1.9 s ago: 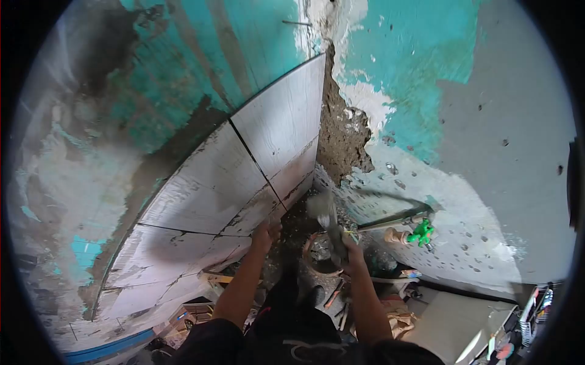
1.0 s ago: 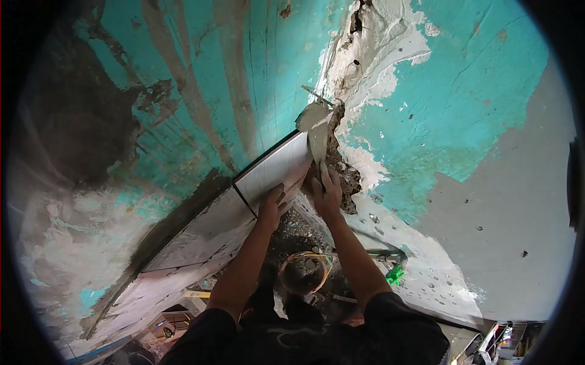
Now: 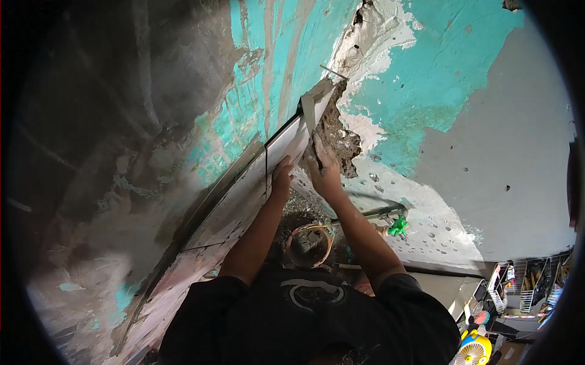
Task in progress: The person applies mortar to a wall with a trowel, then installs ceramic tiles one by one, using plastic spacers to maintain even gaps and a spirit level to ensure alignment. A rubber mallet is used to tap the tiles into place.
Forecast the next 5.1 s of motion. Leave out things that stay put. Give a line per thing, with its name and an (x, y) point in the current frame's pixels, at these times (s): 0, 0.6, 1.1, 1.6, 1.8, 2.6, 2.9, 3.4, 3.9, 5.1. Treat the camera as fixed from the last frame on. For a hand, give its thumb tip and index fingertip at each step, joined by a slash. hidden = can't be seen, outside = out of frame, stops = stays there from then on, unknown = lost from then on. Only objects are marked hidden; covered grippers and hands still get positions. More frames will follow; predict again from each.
mortar-covered putty knife trowel: (312, 128) (349, 111) (319, 143) (308, 136) (299, 140) (301, 156) (306, 164) (321, 156) (293, 176) (334, 125)
left hand: (290, 164)/(290, 156) (291, 163)/(290, 155) (292, 165)/(291, 156) (287, 197)/(287, 189) (285, 207)/(285, 199) (283, 222)/(283, 215) (280, 227)/(280, 219) (273, 231)/(272, 224) (279, 221)/(279, 215) (274, 228)/(273, 222)
right hand: (313, 159)/(317, 135) (355, 124)/(354, 109) (331, 153)/(323, 138) (309, 168)/(313, 145) (301, 164)/(304, 146) (311, 174)/(304, 157) (312, 189)/(308, 166) (325, 185)/(325, 164) (307, 189)/(296, 171) (343, 151)/(336, 132)

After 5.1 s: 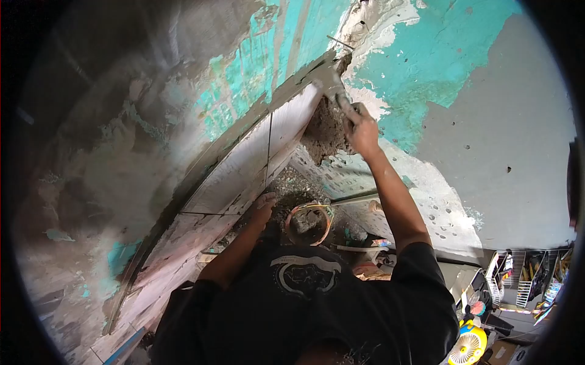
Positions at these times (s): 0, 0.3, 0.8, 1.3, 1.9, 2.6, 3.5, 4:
mortar-covered putty knife trowel: (339, 94) (338, 83) (342, 93) (341, 115) (334, 120) (330, 93) (337, 79) (354, 81)
left hand: (274, 200)/(274, 194) (271, 200)/(271, 195) (272, 201)/(272, 196) (267, 204)/(266, 198) (269, 203)/(268, 198) (278, 204)/(278, 198) (261, 211)/(260, 205) (267, 206)/(267, 201)
right hand: (347, 120)/(340, 101) (338, 99)/(344, 85) (339, 110)/(346, 97) (338, 128)/(340, 120) (334, 131)/(332, 127) (330, 108)/(331, 92) (333, 98)/(341, 80) (355, 99)/(356, 84)

